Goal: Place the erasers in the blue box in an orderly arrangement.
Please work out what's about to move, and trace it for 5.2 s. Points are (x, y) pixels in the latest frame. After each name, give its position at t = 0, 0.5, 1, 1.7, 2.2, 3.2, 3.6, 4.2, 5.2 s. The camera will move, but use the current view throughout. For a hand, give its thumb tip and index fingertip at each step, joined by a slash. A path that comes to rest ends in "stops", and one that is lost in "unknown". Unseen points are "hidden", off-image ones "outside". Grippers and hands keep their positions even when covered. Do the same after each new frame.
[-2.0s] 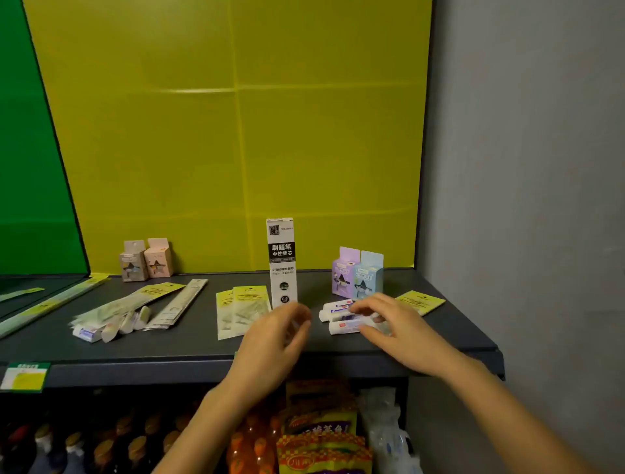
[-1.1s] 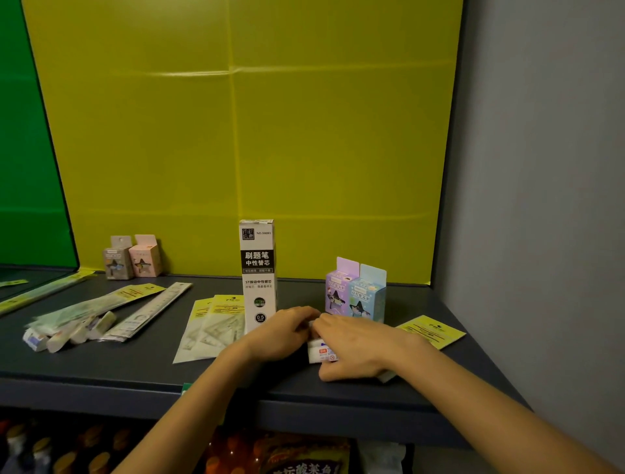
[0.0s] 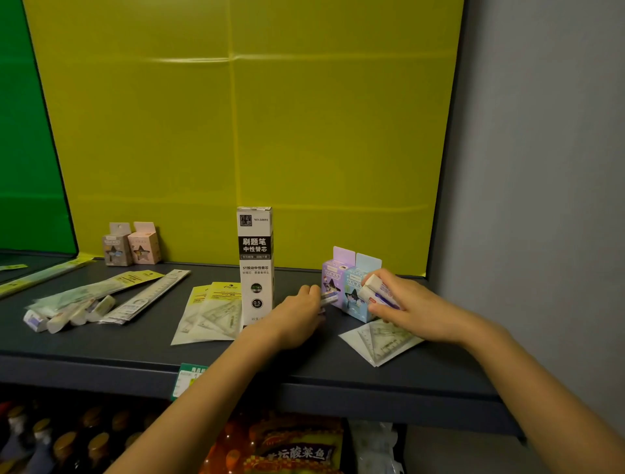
white erasers with blue labels (bunch 1): (328, 299) (197, 274) outside outside outside outside outside outside outside
white erasers with blue labels (bunch 2): (379, 292) (290, 281) outside outside outside outside outside outside outside
left hand: (326, 312)/(319, 298) (226, 289)/(210, 285) outside outside outside outside outside outside outside
right hand: (362, 305)/(366, 291) (269, 294)/(282, 288) outside outside outside outside outside outside outside

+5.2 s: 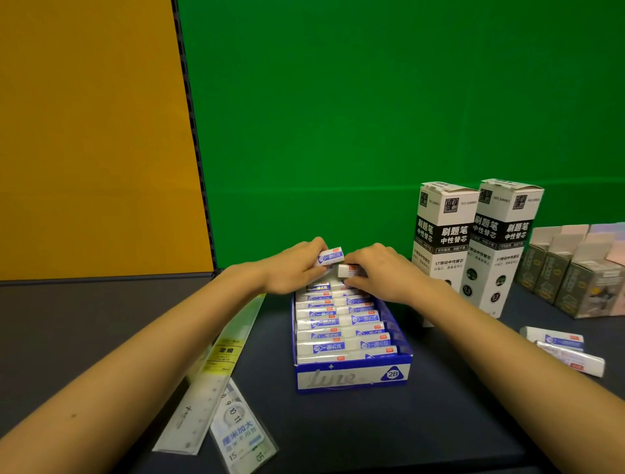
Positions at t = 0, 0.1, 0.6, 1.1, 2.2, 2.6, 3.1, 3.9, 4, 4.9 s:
white erasers with blue labels (bunch 1): (327, 260) (326, 265) (322, 273) (321, 272) (316, 271) (318, 280) (320, 291) (322, 292) stops
white erasers with blue labels (bunch 2): (349, 271) (349, 272) (350, 274) (350, 275) (345, 281) (348, 287) (344, 289) (343, 290) (344, 289) (359, 290)
white erasers with blue labels (bunch 3): (561, 350) (561, 350) (561, 350) (561, 350) (561, 350) (561, 350) (561, 350) (561, 350) (561, 350) (544, 375)
left hand: (330, 267)/(324, 262) (329, 273)/(323, 267) (324, 287)/(320, 273) (321, 283)/(320, 275) (312, 264)/(303, 278) (318, 284)/(315, 276) (322, 288)/(315, 277) (324, 288)/(323, 286) (328, 288)/(325, 281) (592, 410)/(512, 343)
right hand: (341, 278)/(340, 271) (342, 279)/(341, 274) (343, 279)/(337, 270) (347, 278)/(344, 273) (346, 279)/(337, 270) (351, 289)/(340, 279) (350, 284)/(343, 279) (350, 280)/(342, 282) (351, 279)/(341, 279) (579, 357)/(547, 309)

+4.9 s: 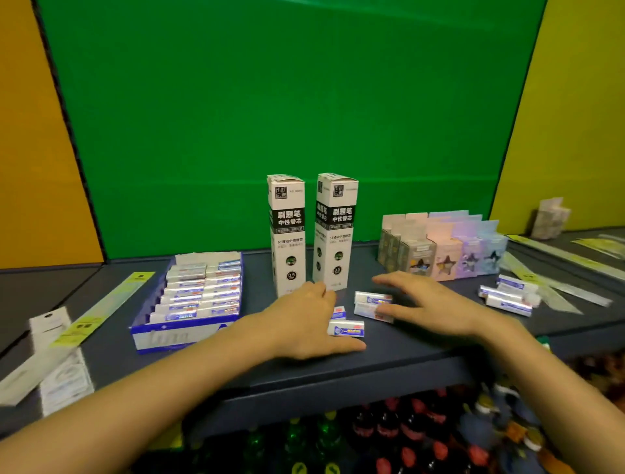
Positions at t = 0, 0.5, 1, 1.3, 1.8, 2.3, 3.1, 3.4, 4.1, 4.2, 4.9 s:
white erasers with blue labels (bunch 3): (343, 323) (338, 317) (324, 304) (254, 277) (156, 263) (174, 264) (180, 271) (183, 273) (171, 261) (170, 265) (184, 281)
white erasers with blue labels (bunch 4): (373, 306) (365, 301) (359, 290) (315, 276) (223, 260) (214, 268) (216, 267) (216, 268) (204, 268) (204, 272) (210, 281)
left hand: (363, 342)/(335, 303) (351, 326)/(327, 319) (343, 314)/(319, 303) (264, 282)/(250, 290) (172, 275)/(161, 266) (184, 273)/(179, 268) (186, 276)/(185, 273) (188, 277)/(186, 275) (175, 262)/(175, 264) (177, 268)/(179, 265) (194, 286)/(195, 271)
right hand: (375, 308)/(368, 276) (360, 313)/(364, 302) (348, 303)/(355, 290) (302, 282)/(316, 281) (213, 266)/(213, 256) (210, 271)/(208, 262) (209, 272)/(210, 264) (207, 273)/(210, 264) (202, 265)/(200, 258) (203, 273)/(199, 261) (213, 280)/(211, 273)

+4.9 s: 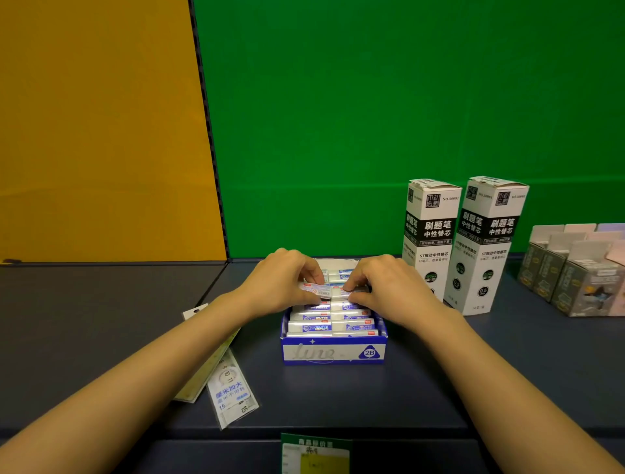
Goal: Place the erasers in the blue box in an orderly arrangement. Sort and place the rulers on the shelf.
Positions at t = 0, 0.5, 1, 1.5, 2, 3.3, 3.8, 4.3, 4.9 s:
long clear ruler with yellow label: (214, 359) (214, 359) (214, 359) (225, 332) (210, 323) (227, 312) outside outside outside
short ruler in white packet: (226, 376) (226, 376) (226, 376) (226, 376) (226, 376) (429, 391) hidden hidden outside
left hand: (326, 296)/(324, 280) (319, 296)/(321, 288) (312, 286)/(315, 277) (245, 342)/(196, 343) (220, 342)/(194, 352) (261, 325)/(267, 313) outside outside outside
right hand: (344, 291)/(339, 283) (343, 290)/(340, 287) (340, 285)/(342, 287) (287, 281)/(280, 286) (210, 323)/(218, 328) (426, 357)/(423, 344) unknown

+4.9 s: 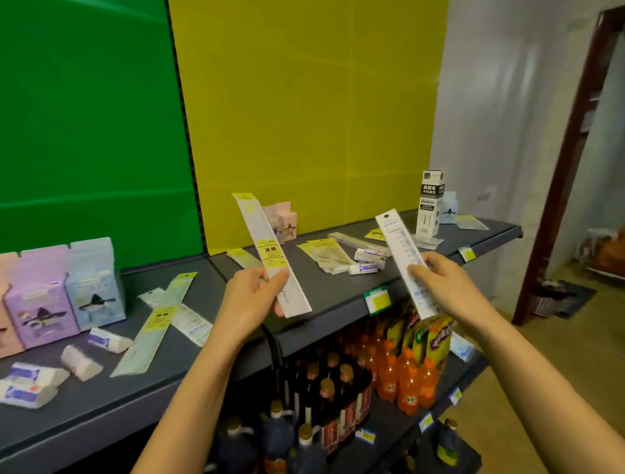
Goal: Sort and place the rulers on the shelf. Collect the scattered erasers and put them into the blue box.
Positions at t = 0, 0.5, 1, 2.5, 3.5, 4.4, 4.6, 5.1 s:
white erasers with blue labels (bunch 5): (364, 266) (364, 266) (364, 266) (372, 263) (375, 262) (176, 313) (6, 438) hidden
white erasers with blue labels (bunch 6): (371, 257) (371, 257) (371, 257) (370, 256) (398, 228) (301, 261) (227, 300) outside
short ruler in white packet: (408, 264) (387, 227) (368, 230) (379, 233) (379, 233) (379, 233) hidden hidden
left hand: (285, 268)/(281, 293) (288, 260)/(277, 287) (268, 259)/(268, 280) (376, 258)/(362, 256) (384, 262)/(378, 256) (197, 310)/(187, 318) (48, 425)/(28, 442) unknown
right hand: (408, 261)/(404, 260) (397, 222)/(388, 225) (374, 225)/(366, 225) (366, 261)/(368, 258) (392, 225)/(398, 234) (290, 261)/(300, 270) (215, 303)/(215, 310) unknown

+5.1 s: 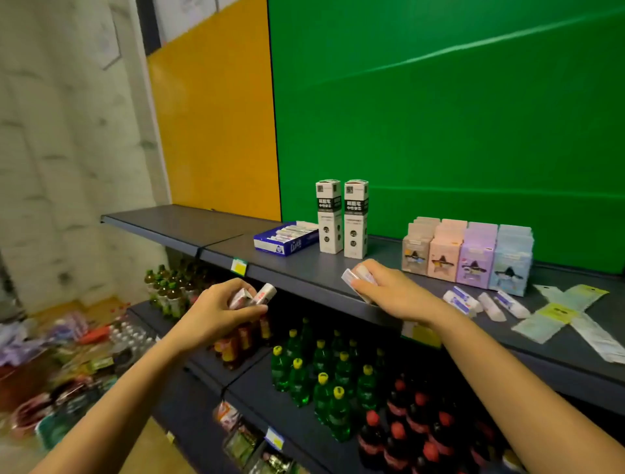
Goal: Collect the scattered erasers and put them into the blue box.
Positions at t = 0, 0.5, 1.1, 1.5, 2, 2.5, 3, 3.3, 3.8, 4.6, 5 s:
white erasers with blue labels (bunch 5): (252, 296) (227, 244) (262, 219) (276, 225) (276, 228) (273, 225) (267, 220) (268, 222) (272, 230) stops
white erasers with blue labels (bunch 6): (358, 280) (290, 232) (289, 220) (290, 224) (287, 230) (288, 227) (281, 228) (284, 234) stops
left hand: (267, 307)/(258, 302) (237, 246)/(235, 249) (269, 224)/(268, 225) (280, 232)/(279, 231) (278, 233)/(275, 231) (277, 228)/(277, 228) (269, 221)/(274, 221) (269, 221)/(274, 223) (273, 231)/(282, 227) (274, 233)/(282, 232) (278, 227)/(285, 224)
right hand: (347, 275)/(353, 279) (283, 229)/(292, 234) (286, 221)/(291, 219) (286, 227)/(292, 223) (286, 233)/(290, 230) (283, 230)/(290, 226) (279, 231)/(284, 223) (283, 238)/(286, 233) (283, 234)/(286, 233) (284, 233)/(286, 232) (288, 227)/(291, 226)

